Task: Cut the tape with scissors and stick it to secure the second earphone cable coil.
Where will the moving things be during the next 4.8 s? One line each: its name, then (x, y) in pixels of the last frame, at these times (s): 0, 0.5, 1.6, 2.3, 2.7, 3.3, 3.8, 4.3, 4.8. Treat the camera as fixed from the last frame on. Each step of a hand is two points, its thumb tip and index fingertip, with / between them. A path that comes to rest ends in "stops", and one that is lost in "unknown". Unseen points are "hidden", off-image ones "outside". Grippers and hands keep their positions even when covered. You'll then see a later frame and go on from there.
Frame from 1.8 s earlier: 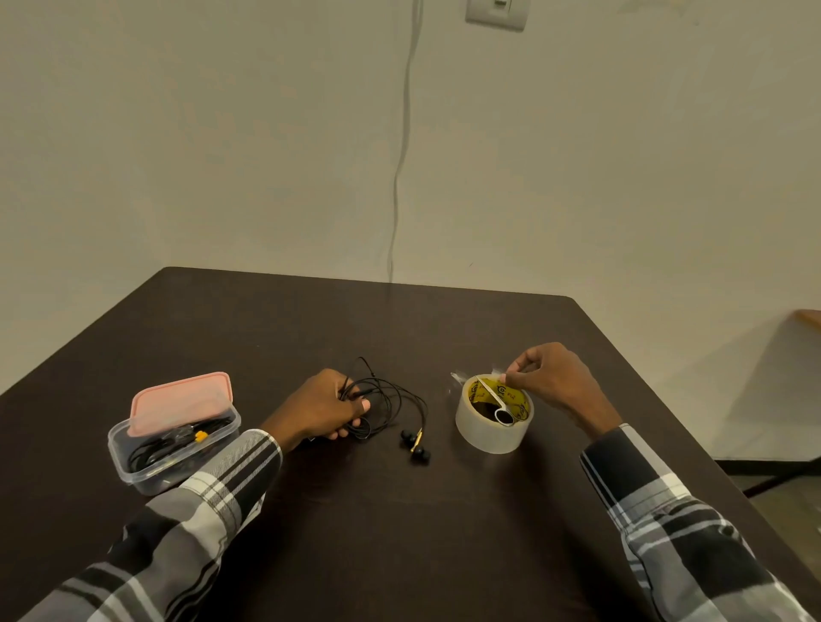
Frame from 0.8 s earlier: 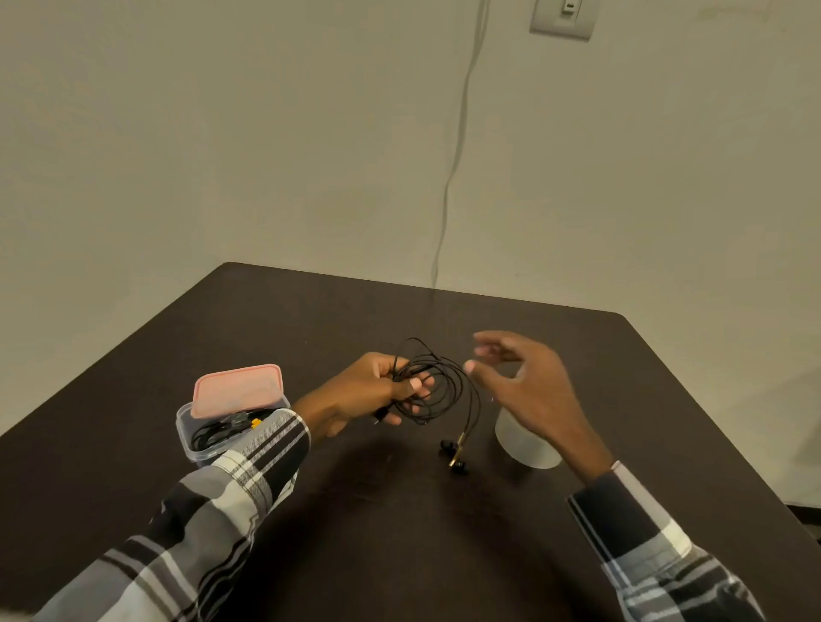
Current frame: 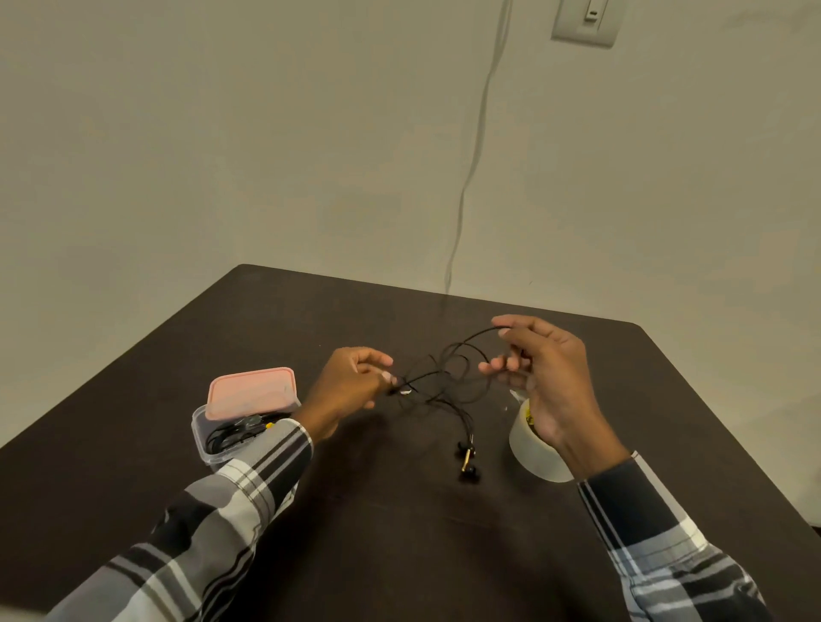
black wired earphones: (446, 381) (461, 409) (430, 354) (407, 376) (414, 367) (425, 375) (423, 394) (421, 399) (494, 357)
left hand: (389, 374)/(394, 364) (440, 345)/(445, 348) (399, 288)/(400, 365) (402, 353)/(392, 371) (385, 352)/(381, 371) (407, 274)/(410, 302) (446, 287)/(447, 292) (453, 284)/(459, 309) (378, 276)/(384, 291)
right hand: (502, 336)/(492, 325) (472, 297)/(469, 360) (516, 254)/(500, 240) (529, 229)/(527, 250) (662, 149)/(636, 169) (499, 302)/(501, 328) (430, 330)/(428, 328) (454, 319)/(459, 273) (512, 256)/(512, 274)

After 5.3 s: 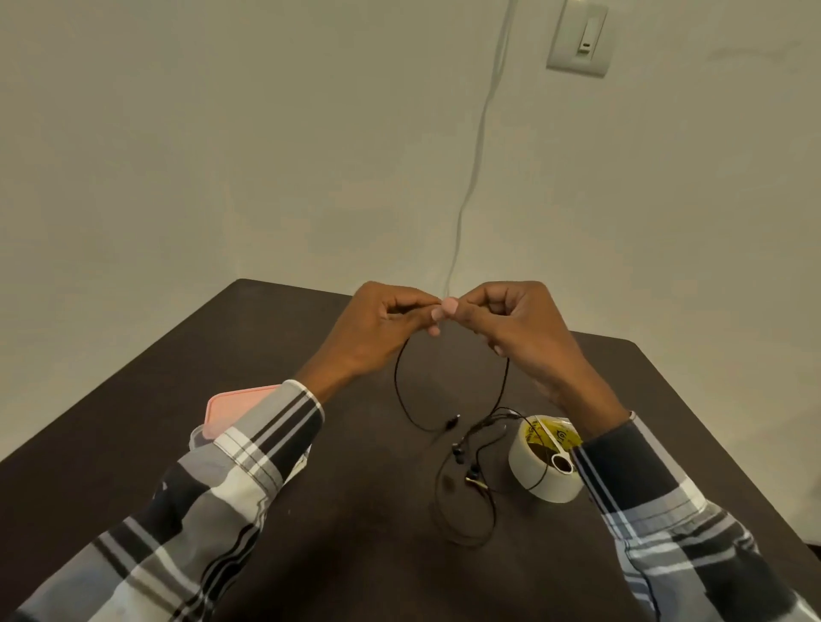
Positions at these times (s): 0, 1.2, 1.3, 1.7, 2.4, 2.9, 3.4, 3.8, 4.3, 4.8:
black wired earphones: (475, 417) (478, 289) (480, 284) (496, 380) (449, 329) (440, 295) (453, 393) (398, 360) (404, 335) (516, 314)
left hand: (444, 306)/(451, 307) (365, 273)/(377, 287) (361, 290)/(374, 290) (478, 299)/(483, 302) (457, 302)/(459, 288) (384, 263)/(390, 264) (483, 321)/(485, 307) (416, 267)/(421, 274) (418, 229)/(425, 239) (462, 291)/(452, 316)
right hand: (446, 299)/(450, 317) (520, 281)/(525, 310) (538, 270)/(539, 300) (474, 285)/(475, 318) (469, 300)/(473, 319) (500, 321)/(494, 334) (479, 319)/(473, 333) (501, 331)/(495, 340) (484, 362)/(458, 381) (589, 274)/(563, 255)

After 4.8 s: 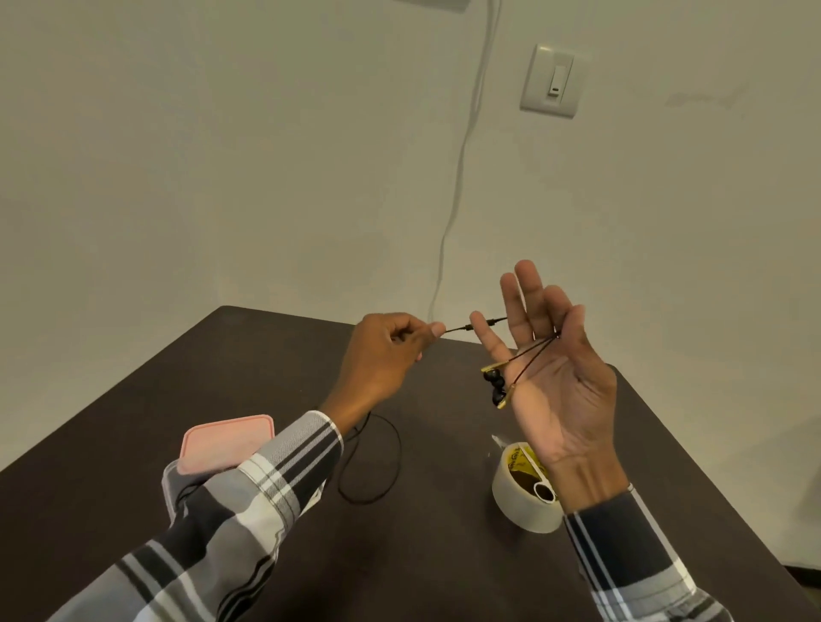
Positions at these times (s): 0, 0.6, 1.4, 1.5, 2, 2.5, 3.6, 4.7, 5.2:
black wired earphones: (494, 344) (467, 379) (490, 387) (506, 382) (501, 387) (459, 409) (486, 391) (518, 365) (471, 403)
left hand: (442, 321)/(433, 345) (455, 388)/(444, 404) (445, 338)/(439, 365) (447, 360)/(443, 385) (463, 397)/(451, 423) (469, 344)/(445, 372) (476, 381)/(463, 413) (463, 397)/(460, 427) (441, 342)/(432, 374)
right hand: (560, 307)/(535, 289) (459, 353)/(445, 373) (506, 362)/(481, 380) (522, 342)/(496, 353) (504, 347)/(475, 348) (450, 400)/(425, 405) (462, 391)/(448, 412) (518, 330)/(490, 336) (442, 405)/(428, 419)

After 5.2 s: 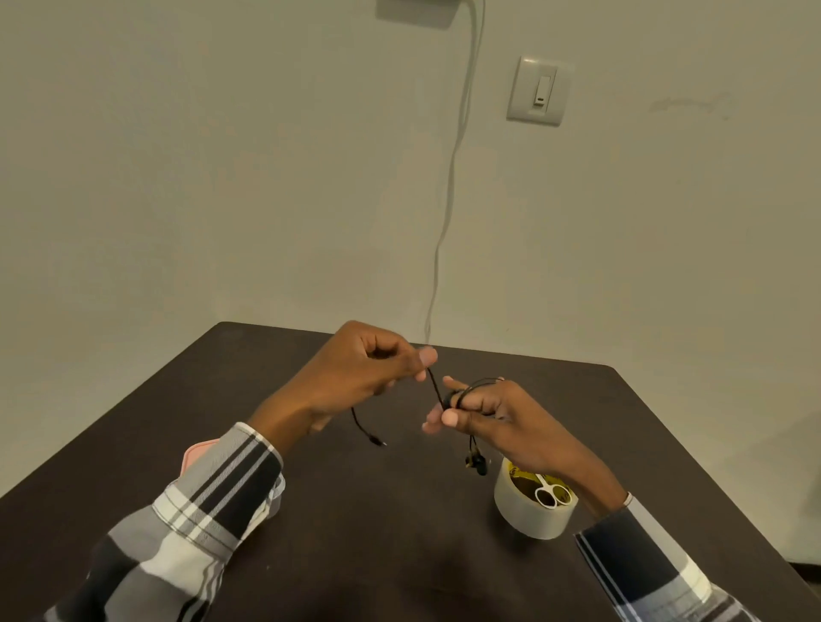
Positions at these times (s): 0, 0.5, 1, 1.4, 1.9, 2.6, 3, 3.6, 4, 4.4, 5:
black wired earphones: (466, 410) (524, 390) (503, 400) (484, 401) (473, 395) (459, 410) (443, 416) (408, 427) (387, 421) (426, 442) (445, 418)
left hand: (433, 351)/(425, 383) (452, 368)/(448, 399) (483, 424)/(473, 439) (475, 415)/(477, 403) (475, 401)/(471, 382) (464, 403)/(465, 396) (453, 404)/(463, 406) (413, 402)/(425, 404) (378, 399)/(383, 396) (438, 401)/(421, 408) (480, 442)/(452, 414)
right hand: (438, 413)/(425, 427) (535, 348)/(506, 362) (498, 372)/(472, 379) (469, 381)/(445, 385) (480, 367)/(452, 368) (463, 379)/(441, 377) (449, 373)/(420, 384) (433, 395)/(400, 412) (487, 378)/(466, 386) (554, 415)/(555, 421) (533, 490)/(534, 475)

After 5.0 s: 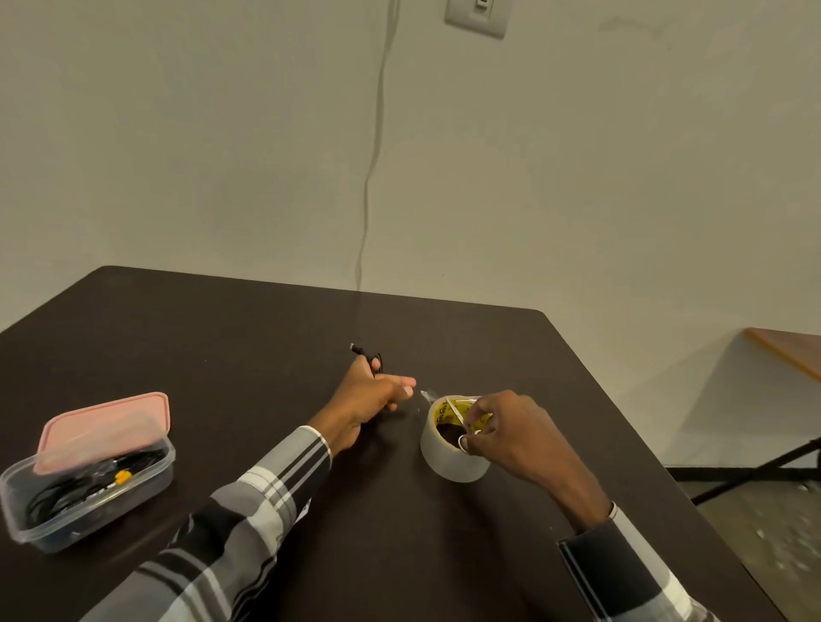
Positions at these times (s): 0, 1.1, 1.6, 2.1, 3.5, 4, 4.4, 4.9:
black wired earphones: (372, 368) (353, 364) (350, 356) (353, 342) (402, 322) (391, 318) (396, 313) (420, 326)
roll of clear tape: (458, 439) (412, 416) (411, 422) (407, 426) (406, 450) (404, 451) (395, 452) (414, 457)
small metal scissors: (463, 425) (465, 398) (466, 400) (467, 410) (455, 338) (465, 333) (472, 338) (494, 335)
left hand: (408, 391)/(381, 364) (379, 370)/(356, 352) (384, 366)/(354, 345) (379, 366)/(353, 344) (416, 363)/(390, 339) (398, 355)/(378, 330) (413, 351)/(384, 327) (423, 358)/(403, 340)
right hand: (459, 436)/(461, 421) (433, 432)/(447, 416) (429, 433)/(445, 417) (432, 433)/(446, 423) (415, 363)/(423, 351) (424, 365)/(442, 343) (427, 358)/(440, 341) (464, 336)/(480, 326)

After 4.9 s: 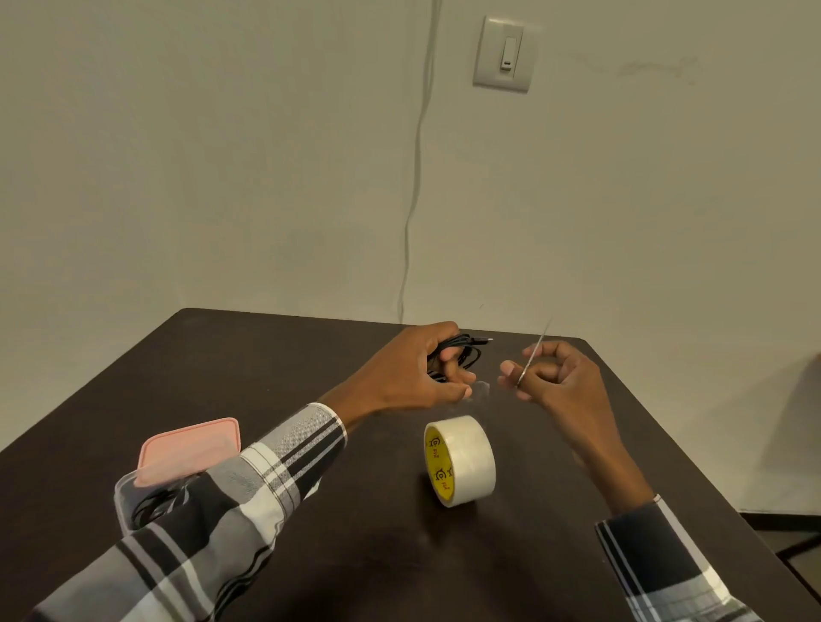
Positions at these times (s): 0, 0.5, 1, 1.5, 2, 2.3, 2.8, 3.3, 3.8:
black wired earphones: (460, 354) (450, 349) (453, 349) (454, 348) (457, 349) (452, 348) (443, 341) stops
roll of clear tape: (459, 460) (440, 460) (438, 461) (439, 460) (441, 464) (438, 462) (429, 452) (436, 463) (426, 463)
small metal scissors: (530, 360) (516, 429) (504, 424) (508, 423) (505, 420) (504, 419) (515, 420) (497, 417) (509, 418)
left hand: (464, 383)/(445, 366) (453, 380)/(435, 360) (454, 380)/(437, 360) (455, 379)/(436, 359) (458, 381)/(440, 358) (454, 380)/(434, 357) (446, 374)/(424, 351) (451, 379)/(431, 355) (448, 380)/(424, 356)
right hand: (502, 363)/(517, 353) (513, 457)/(523, 435) (506, 454)/(513, 427) (509, 451)/(514, 422) (508, 446)/(515, 420) (512, 447)/(521, 424) (521, 448)/(528, 426) (503, 446)/(511, 421) (513, 447)/(523, 425)

